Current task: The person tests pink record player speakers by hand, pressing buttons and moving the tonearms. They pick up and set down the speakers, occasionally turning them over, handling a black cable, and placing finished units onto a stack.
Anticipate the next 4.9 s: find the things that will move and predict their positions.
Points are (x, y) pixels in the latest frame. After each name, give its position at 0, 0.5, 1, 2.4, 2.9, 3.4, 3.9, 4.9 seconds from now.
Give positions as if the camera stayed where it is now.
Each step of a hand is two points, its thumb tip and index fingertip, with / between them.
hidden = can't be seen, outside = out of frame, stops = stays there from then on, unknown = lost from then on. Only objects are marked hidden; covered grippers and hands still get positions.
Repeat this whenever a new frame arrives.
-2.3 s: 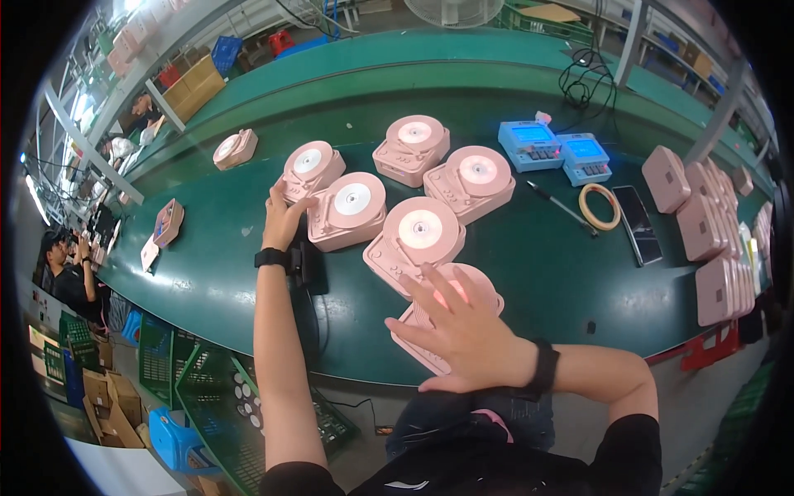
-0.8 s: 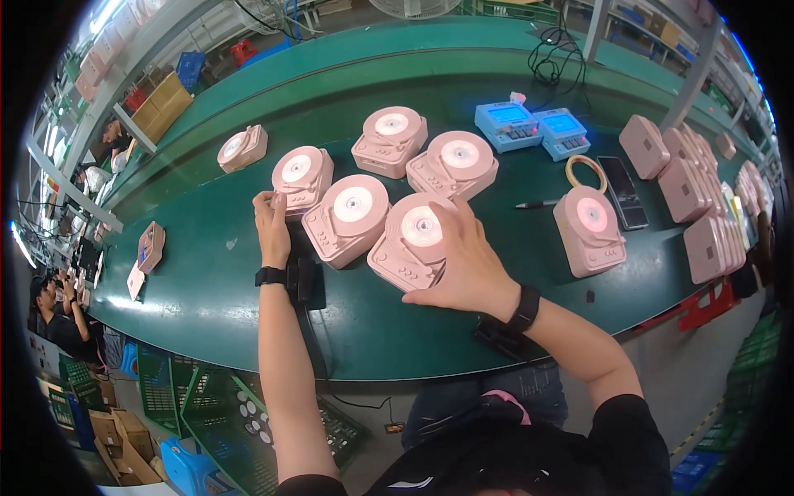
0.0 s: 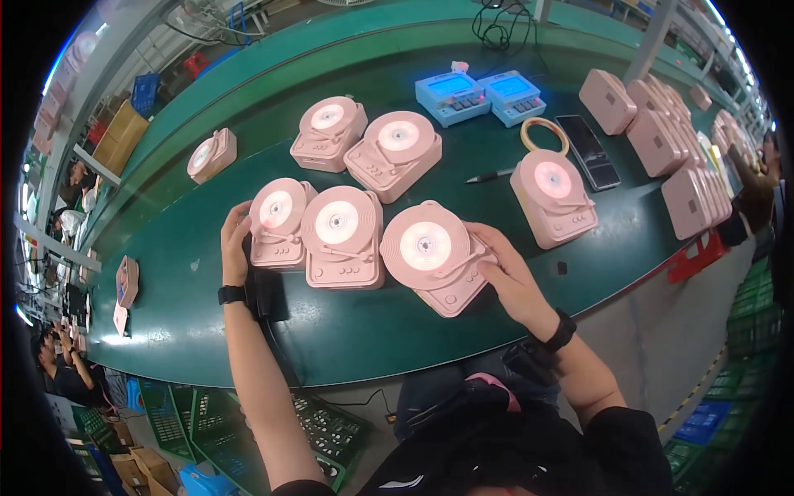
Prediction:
pink record player speaker: (437, 255) (434, 259) (434, 259) (612, 138) (612, 108) (603, 97) (601, 90) (598, 62)
pink record player speaker: (280, 222) (278, 226) (279, 227) (304, 204) stops
pink record player speaker: (212, 155) (212, 155) (212, 155) (309, 97) (230, 171) (216, 246) stops
pink record player speaker: (608, 100) (608, 100) (608, 100) (608, 100) (608, 100) (606, 78) (606, 74) (608, 61)
left hand: (244, 218)/(251, 204) (249, 217)/(256, 206) (251, 217)/(257, 207) (291, 119)/(281, 119) (202, 200)/(197, 168) (201, 278)/(175, 252) (190, 284)/(182, 263) (188, 291)/(183, 270)
right hand: (480, 270)/(467, 226) (478, 277)/(463, 229) (474, 283)/(460, 235) (660, 194)/(650, 185) (632, 108)/(623, 110) (620, 94)/(615, 102) (620, 84)/(616, 93) (604, 69)/(610, 78)

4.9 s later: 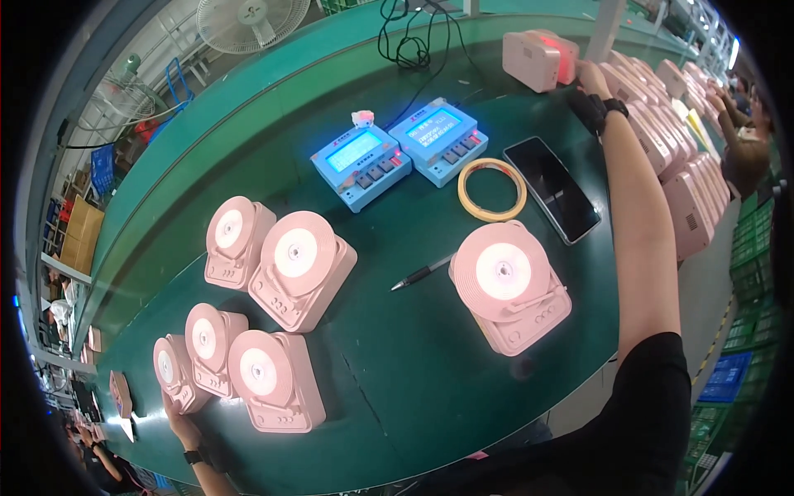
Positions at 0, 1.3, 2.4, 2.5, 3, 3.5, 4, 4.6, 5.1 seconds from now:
pink record player speaker: (510, 285) (510, 289) (511, 289) (505, 288) (504, 310) (505, 313) stops
pink record player speaker: (180, 373) (201, 369) (215, 379) stops
left hand: (173, 402)/(163, 380) (189, 396)/(184, 372) (209, 403)/(201, 374) (208, 406)/(200, 376) (195, 398)/(196, 374) (190, 398)/(192, 375) (189, 392)/(195, 376) stops
right hand: (560, 56)/(568, 64) (548, 297)/(542, 246) (548, 294)/(539, 241) (545, 293)/(536, 240) (541, 312)/(537, 298) (519, 341)/(527, 325) (507, 336)/(522, 322) (510, 333)/(529, 322) (513, 330)/(531, 321)

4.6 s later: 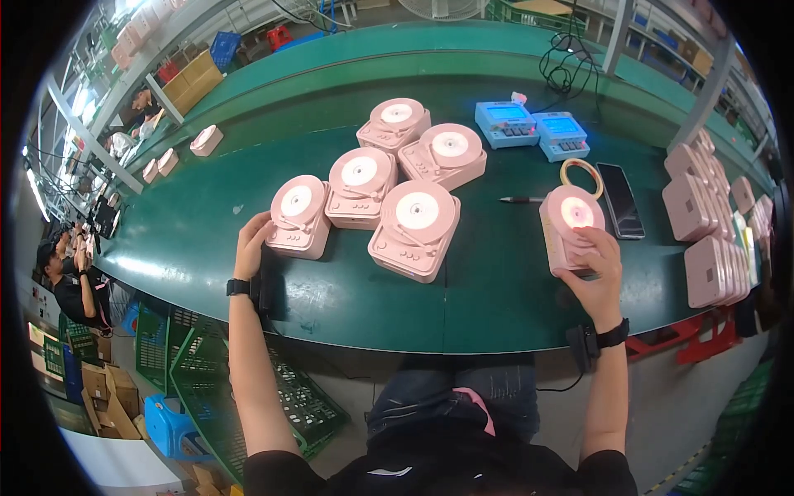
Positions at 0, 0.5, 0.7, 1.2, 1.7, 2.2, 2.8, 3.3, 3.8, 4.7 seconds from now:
pink record player speaker: (573, 229) (573, 230) (573, 230) (573, 235) (610, 225) (643, 145) (641, 134) stops
pink record player speaker: (414, 229) (414, 229) (414, 229) (414, 229) (426, 226) (479, 259) (480, 256) (485, 266) stops
pink record player speaker: (299, 216) (294, 218) (290, 220) (277, 209) stops
left hand: (268, 224)/(276, 215) (263, 222)/(271, 217) (256, 220)/(264, 219) (245, 217)/(249, 214) (373, 254)/(367, 247) (438, 301)/(424, 290) (446, 324)/(458, 214) (457, 325)/(461, 218) unknown
right hand: (562, 274)/(579, 264) (564, 273)/(581, 264) (565, 271)/(580, 262) (567, 276)/(582, 269) (638, 249)/(639, 247) (664, 145)/(662, 150) (624, 210)/(626, 183) (504, 302)/(522, 246) (501, 302)/(522, 249) (498, 301)/(506, 255)

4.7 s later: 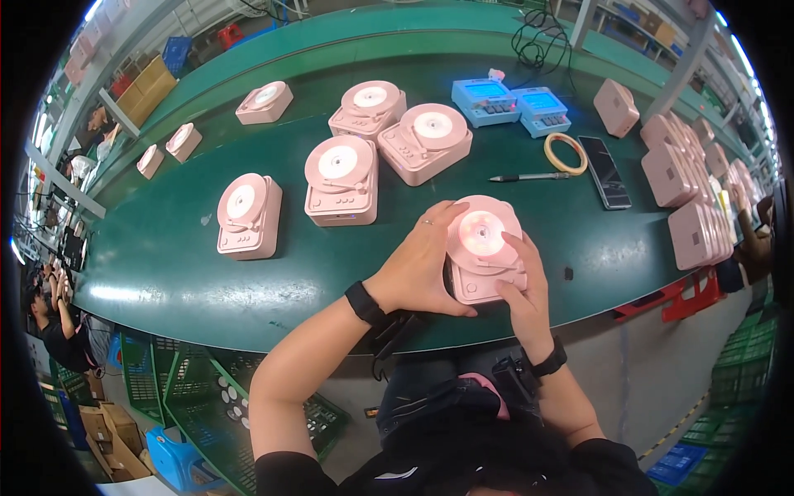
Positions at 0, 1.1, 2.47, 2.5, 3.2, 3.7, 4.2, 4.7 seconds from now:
pink record player speaker: (617, 108) (617, 108) (617, 108) (617, 108) (617, 108) (615, 94) (613, 85) (637, 67)
pink record player speaker: (485, 249) (482, 250) (607, 105) (606, 105) (608, 111) (598, 99) (599, 87) (628, 56)
pink record player speaker: (248, 216) (250, 210) (498, 226) (498, 225) (501, 220) stops
left hand: (469, 310)/(465, 205) (283, 203)/(243, 167) (470, 227)/(453, 185) (467, 221)/(451, 185) (467, 215)/(452, 192) (470, 219)/(452, 193) (477, 234)/(458, 197) (404, 77)/(403, 44)
right hand: (501, 285)/(504, 237) (458, 311)/(473, 293) (619, 111)/(616, 109) (617, 107)/(614, 106) (628, 126)/(625, 127) (603, 114)/(615, 89) (609, 101)/(615, 78) (524, 275)/(511, 198)

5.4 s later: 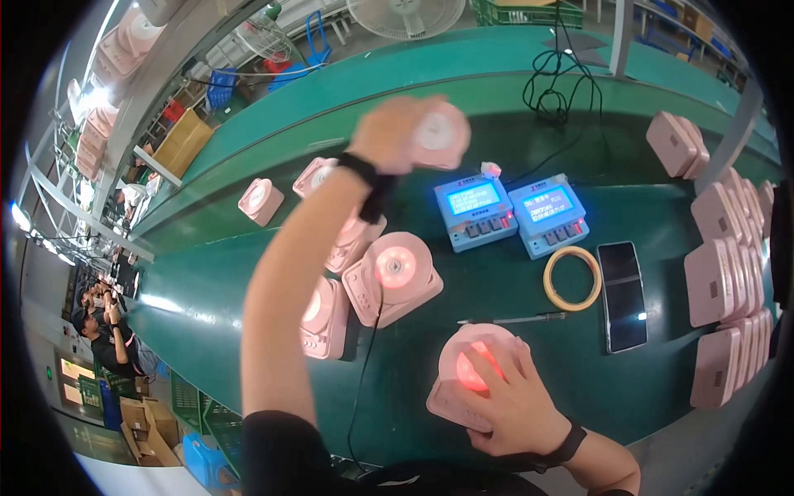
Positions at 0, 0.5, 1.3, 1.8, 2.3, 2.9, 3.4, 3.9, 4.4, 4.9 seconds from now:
pink record player speaker: (392, 278) (392, 278) (392, 278) (392, 278) (392, 278) (396, 274) (424, 305) (430, 309) (416, 308) (418, 304)
pink record player speaker: (475, 376) (491, 363) (515, 346) (516, 344) (511, 345) (517, 339) stops
pink record player speaker: (432, 135) (254, 295) stops
pink record player speaker: (316, 177) (316, 177) (284, 152) (229, 267) stops
pink record player speaker: (261, 201) (261, 201) (261, 201) (261, 201) (283, 192) (263, 355) (275, 347) (271, 355) (270, 357) (263, 359)
left hand: (421, 157)/(434, 101) (245, 307)/(244, 251) (291, 174)/(274, 148) (227, 244)/(230, 214) (285, 209)/(286, 162) (267, 347)/(248, 306) (258, 325)/(242, 290) (253, 337)/(242, 296) stops
right hand: (477, 429)/(452, 389) (493, 410)/(470, 377) (517, 391)/(503, 365) (523, 392)/(506, 364) (521, 390)/(507, 363) (377, 314)/(371, 275) (442, 350)/(421, 320) (449, 342)/(458, 289) (432, 339)/(431, 283) (426, 336)/(429, 285)

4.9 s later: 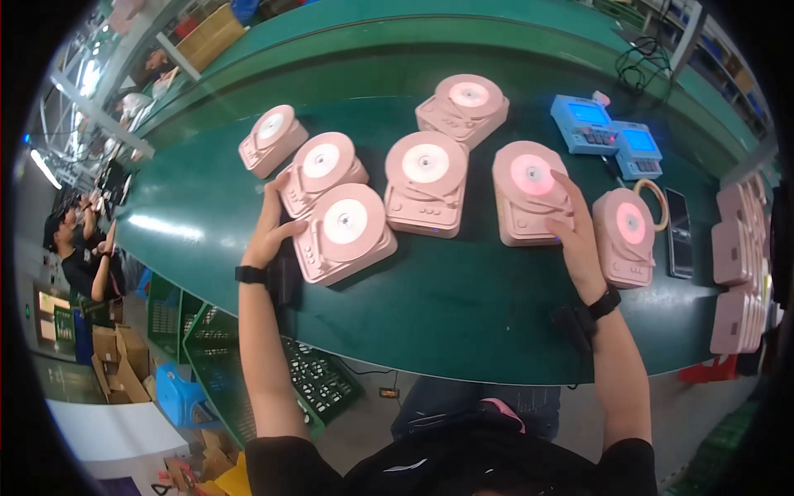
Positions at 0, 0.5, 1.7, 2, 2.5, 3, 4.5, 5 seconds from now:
pink record player speaker: (426, 182) (426, 182) (426, 182) (426, 182) (426, 182) (426, 182) (484, 231) (508, 256)
pink record player speaker: (532, 192) (530, 189) (528, 207) (527, 207) (526, 209) (524, 205) (619, 237) (619, 237)
pink record player speaker: (623, 237) (623, 237) (623, 237) (623, 237) (623, 237) (623, 237) (711, 173) (717, 201)
pink record player speaker: (272, 140) (272, 140) (284, 137) (281, 138) (293, 135) (284, 137) stops
left hand: (301, 226)/(288, 173) (256, 193)/(247, 167) (253, 154)/(255, 146) (251, 154)/(252, 149) (259, 154)/(262, 149) (421, 268)/(403, 200) (481, 250)/(462, 178) (510, 275)/(489, 200)
right hand: (546, 222)/(551, 173) (529, 234)/(527, 219) (529, 267)/(528, 247) unknown

